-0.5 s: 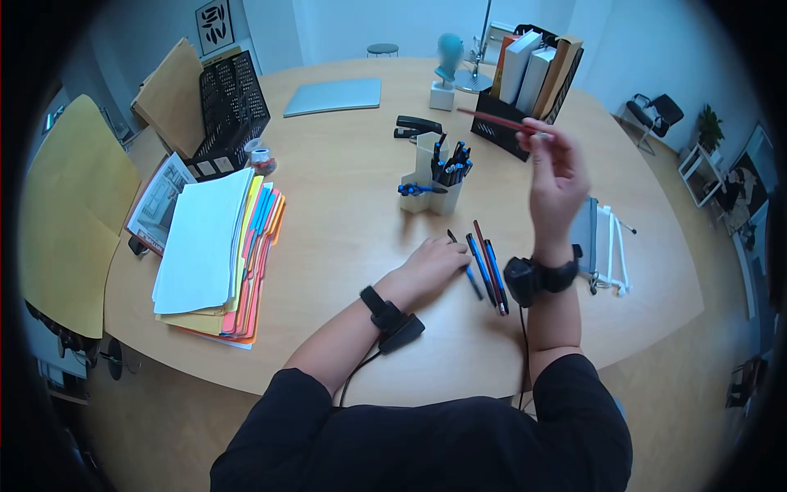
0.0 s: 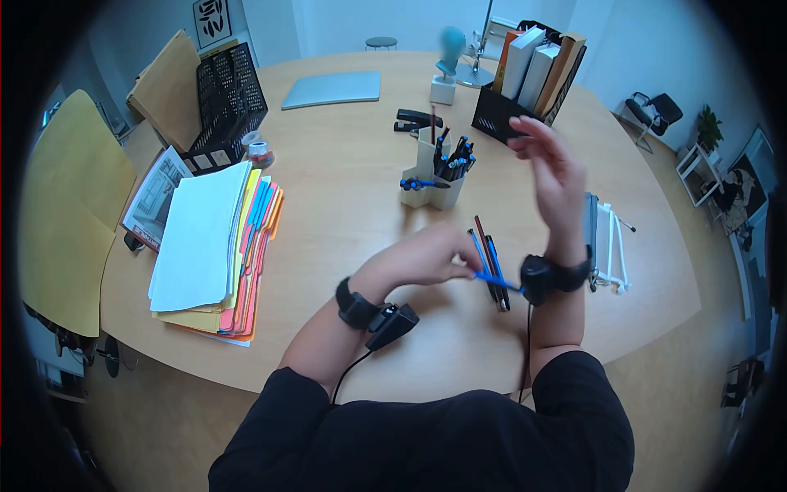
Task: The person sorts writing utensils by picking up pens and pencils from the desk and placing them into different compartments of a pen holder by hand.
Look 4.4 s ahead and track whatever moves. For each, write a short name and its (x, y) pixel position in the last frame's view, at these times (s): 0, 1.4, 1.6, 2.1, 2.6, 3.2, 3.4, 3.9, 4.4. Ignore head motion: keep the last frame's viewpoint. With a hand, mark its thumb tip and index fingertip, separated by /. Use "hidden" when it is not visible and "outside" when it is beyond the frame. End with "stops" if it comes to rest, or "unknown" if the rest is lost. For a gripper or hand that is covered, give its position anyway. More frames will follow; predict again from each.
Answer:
blue and black pen: (483, 264) (460, 280) (459, 279) (483, 238) (504, 178) (442, 141) hidden hidden hidden
red pencil: (489, 258) (489, 258) (489, 258) (489, 258) (489, 258) (489, 258) (480, 253) (491, 267) (550, 151)
left hand: (467, 276)/(478, 270) (471, 286)/(477, 284) (471, 287)/(475, 284) (485, 240)/(490, 231) (468, 206)/(487, 196) (488, 288)/(492, 284) (502, 278)/(508, 274) (477, 249)/(477, 241) (486, 258)/(498, 235)
right hand: (531, 150)/(524, 115) (415, 143)/(415, 134) (411, 142)/(410, 133) (530, 175)/(518, 163) (520, 195)/(512, 175) (414, 161)/(413, 150) (425, 153)/(423, 141) (558, 169)/(552, 150) (551, 124)/(569, 96)

